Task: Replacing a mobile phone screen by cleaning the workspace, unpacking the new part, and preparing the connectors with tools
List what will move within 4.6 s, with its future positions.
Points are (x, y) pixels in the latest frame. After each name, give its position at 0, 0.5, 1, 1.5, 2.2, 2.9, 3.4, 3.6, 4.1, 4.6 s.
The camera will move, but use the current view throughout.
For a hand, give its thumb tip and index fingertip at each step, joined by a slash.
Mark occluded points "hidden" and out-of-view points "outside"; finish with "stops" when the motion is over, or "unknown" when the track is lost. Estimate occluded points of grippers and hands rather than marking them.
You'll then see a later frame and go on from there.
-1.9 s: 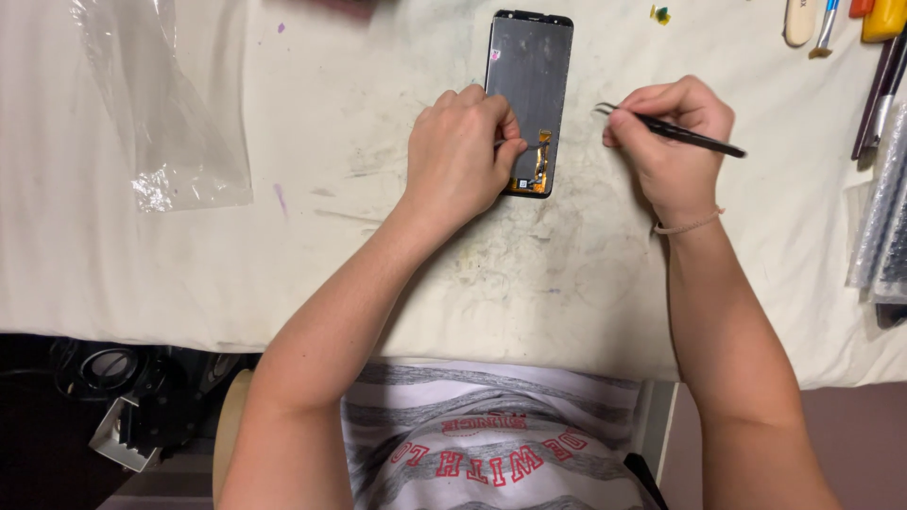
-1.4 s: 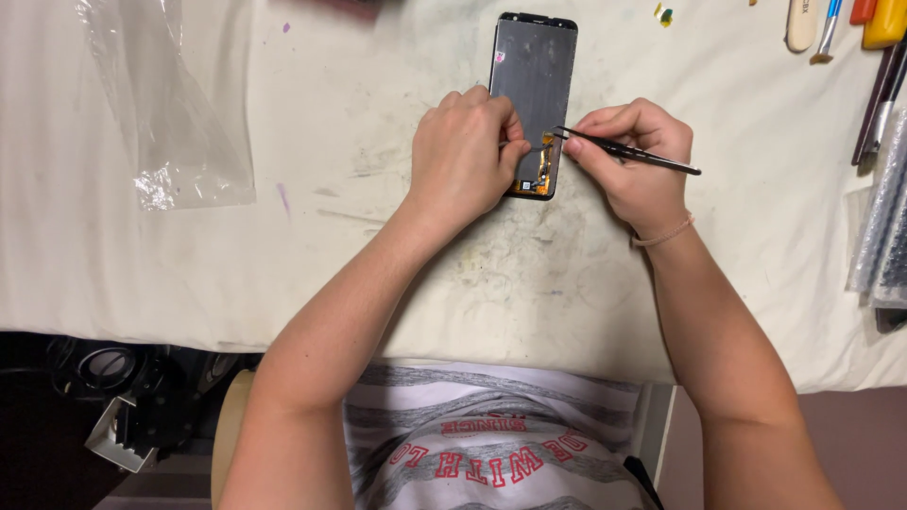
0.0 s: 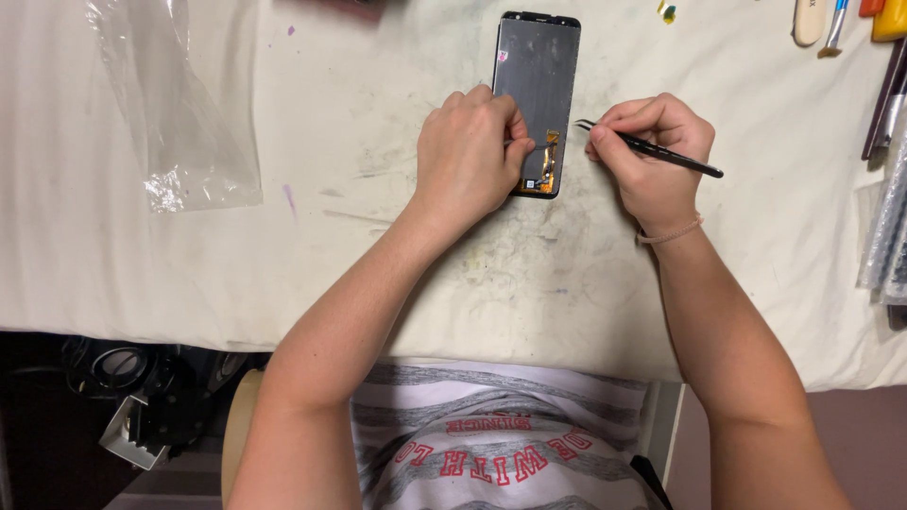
black curved tweezers: (651, 149) (645, 156) (628, 156) (633, 155) (671, 158) (603, 198) (604, 191) (605, 192) (606, 185) (601, 181)
silver curved tweezers: hidden hidden hidden hidden (458, 141) (447, 120) stops
left hand: (528, 142)/(514, 146) (528, 137)/(517, 144) (528, 137)/(515, 147) (526, 139)/(514, 146) (480, 132)/(497, 126) (506, 183)/(514, 125) (504, 186)/(511, 126) (504, 186)/(513, 126) (506, 195)/(522, 137) (504, 196)/(522, 133)
right hand: (593, 127)/(619, 142) (584, 132)/(609, 148) (577, 137)/(602, 146) (577, 135)/(602, 149) (628, 121)/(628, 120) (550, 190)/(563, 189) (550, 180)/(568, 188) (549, 179)/(566, 188) (552, 172)/(571, 184) (546, 164)/(562, 176)

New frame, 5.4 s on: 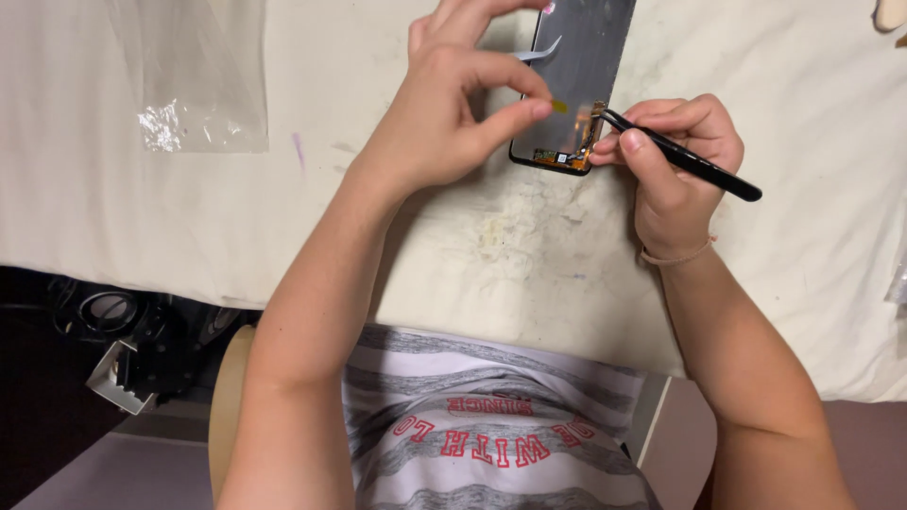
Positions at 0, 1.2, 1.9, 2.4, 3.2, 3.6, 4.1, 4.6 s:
black curved tweezers: (679, 154) (639, 179) stops
small piece of yellow tape: (558, 106) hidden hidden hidden hidden (539, 225) stops
left hand: (549, 117)/(547, 117) (504, 281)/(526, 226) (508, 273)/(533, 220) stops
right hand: (627, 133)/(651, 134) (579, 167)/(601, 171) (581, 165)/(597, 163) (577, 166)/(595, 164) (574, 170)/(594, 166) (575, 169)/(596, 165) (578, 163)/(599, 159) (577, 164)/(598, 158)

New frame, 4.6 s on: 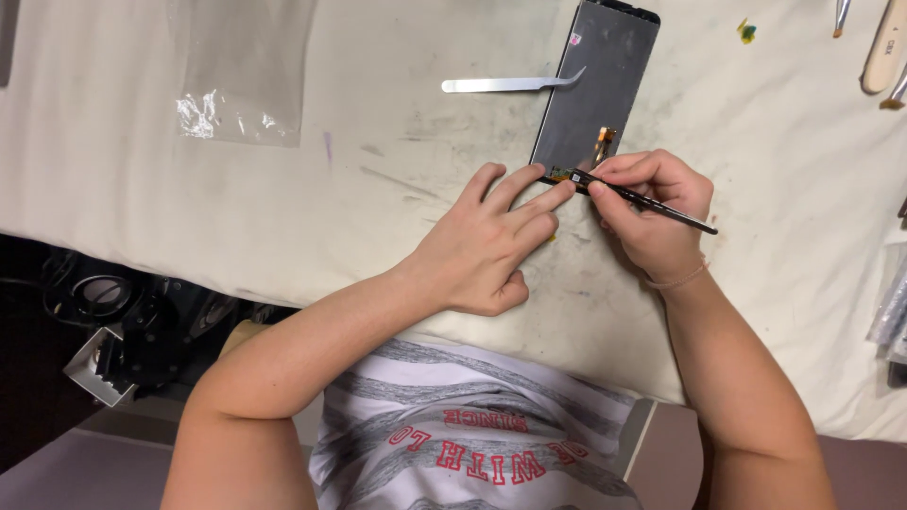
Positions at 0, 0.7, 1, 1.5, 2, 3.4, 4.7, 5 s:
black curved tweezers: (646, 203) (640, 202) (637, 203) (637, 205) (642, 209) (643, 209) (796, 179) (796, 179)
small brush with clear pinkish handle: hidden hidden hidden hidden hidden hidden (718, 186) (664, 204)
right hand: (589, 184)/(609, 181) (583, 185)/(601, 182) (580, 189)/(600, 185) (581, 193)/(599, 189) (584, 195)/(603, 190) (590, 190)/(610, 188) (680, 147)/(671, 136) (617, 192)/(598, 187)

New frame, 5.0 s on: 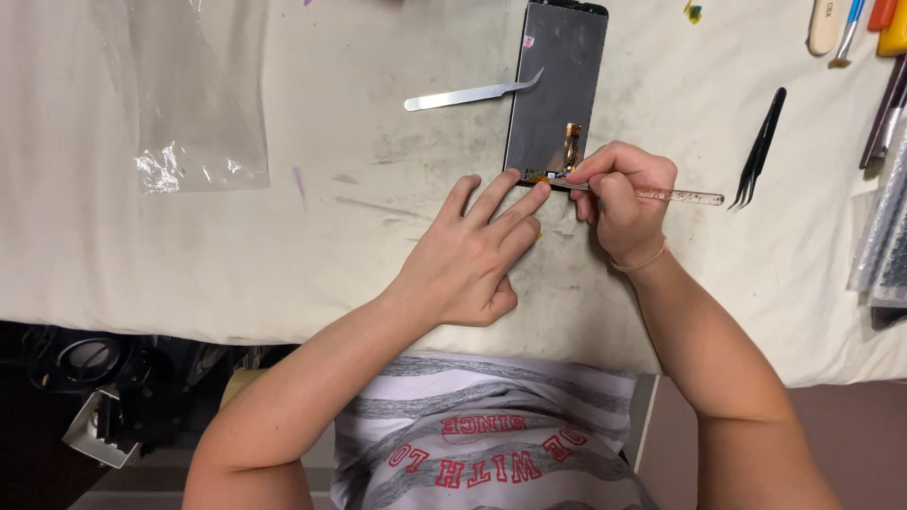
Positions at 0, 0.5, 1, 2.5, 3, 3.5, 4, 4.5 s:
black curved tweezers: (758, 149) (758, 149) (758, 149) (764, 113) (664, 161) stops
small brush with clear pinkish handle: (638, 191) (625, 194) (612, 197) (715, 130) stops
small piece of yellow tape: (539, 235) (539, 235) (538, 235) (532, 210) (508, 172) (522, 198) (531, 176) (528, 171)
left hand: (503, 280)/(528, 229) (501, 287)/(531, 228) (503, 288)/(528, 231) (498, 269)/(525, 191) (490, 222)/(499, 185) (489, 236)/(514, 201) (487, 226)/(516, 180) (490, 223)/(517, 178)
right hand: (591, 182)/(572, 180) (583, 179)/(563, 179) (573, 178)/(554, 182) (825, 104)/(794, 111) (664, 137)/(683, 126) (532, 195)/(535, 190) (548, 183)/(537, 181) (547, 185)/(531, 177)

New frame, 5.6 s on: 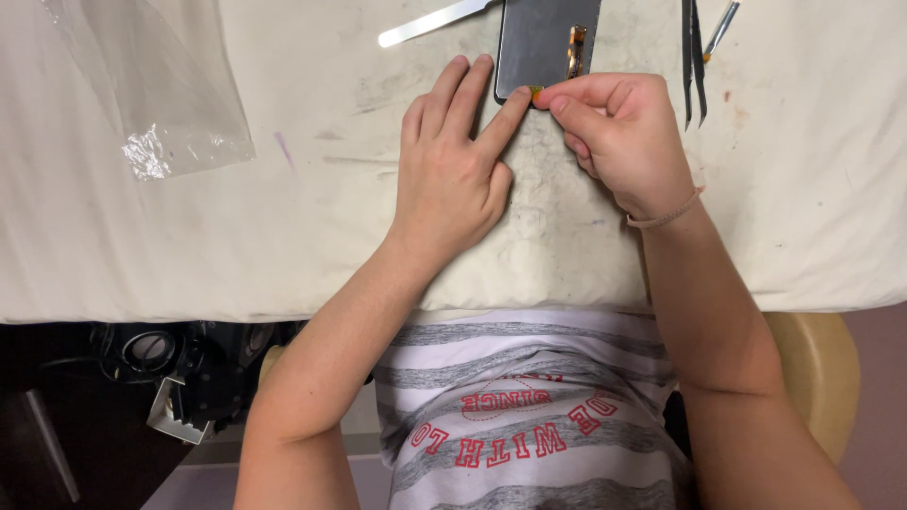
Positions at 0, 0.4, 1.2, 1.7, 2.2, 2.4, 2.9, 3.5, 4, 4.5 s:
phone screen panel: (548, 35) (548, 35) (548, 35) (548, 35) (548, 35) (548, 35) outside outside outside outside
black curved tweezers: (692, 54) (692, 54) (692, 54) (692, 54) (706, 1) outside outside (629, 0) (613, 0) (609, 5)
silver curved tweezers: (451, 14) (451, 14) (451, 14) (451, 14) (451, 14) (451, 14) (451, 14) outside outside outside
small piece of yellow tape: (536, 92) (535, 90) (521, 31) outside stops
left hand: (492, 157)/(524, 89) (493, 158)/(522, 85) (504, 163)/(520, 86) (504, 162)/(524, 82) (519, 170)/(537, 80) (556, 156)/(536, 83) (564, 101)/(533, 83) (516, 48)/(509, 18) (499, 43)/(514, 11) (505, 42)/(509, 11)
right hand: (552, 98)/(535, 99) (557, 92)/(541, 97) (573, 127)/(534, 89) (624, 78)/(626, 29) (706, 33)/(700, 33) outside/(712, 1) outside outside (550, 7)/(581, 7) (541, 10)/(571, 23)

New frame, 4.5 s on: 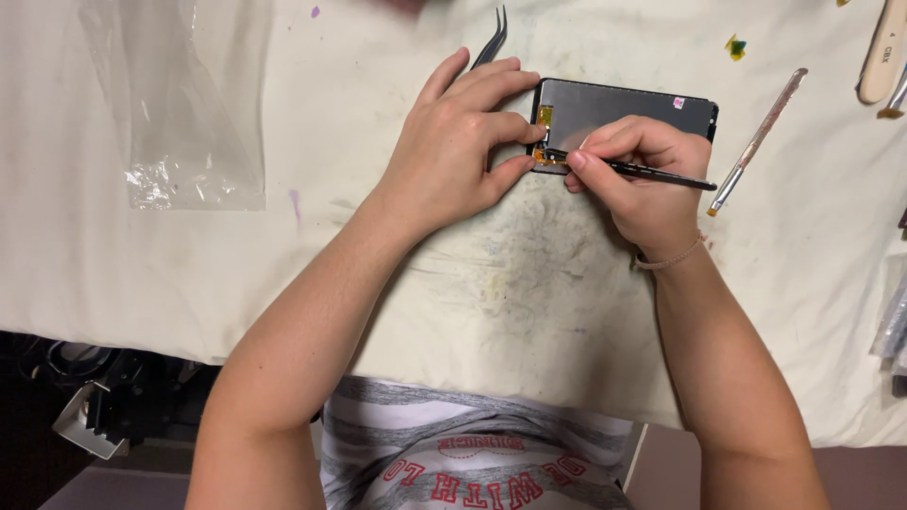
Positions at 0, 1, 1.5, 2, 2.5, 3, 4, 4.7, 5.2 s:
black curved tweezers: (632, 170) (629, 177) (631, 180) (628, 177) (634, 176) (633, 177) (630, 178) (628, 183) (669, 190)
left hand: (531, 163)/(541, 139) (526, 166)/(539, 141) (526, 166)/(539, 141) (526, 168)/(539, 142) (526, 166)/(539, 143) (525, 168)/(540, 142) (526, 167)/(539, 141) (525, 168)/(548, 120) (523, 167)/(550, 120)
right hand: (570, 150)/(595, 170) (567, 160)/(593, 173) (567, 160)/(591, 172) (564, 162)/(589, 174) (570, 157)/(596, 173) (569, 159)/(599, 177) (565, 163)/(595, 175) (567, 162)/(596, 178) (614, 155)/(636, 174)

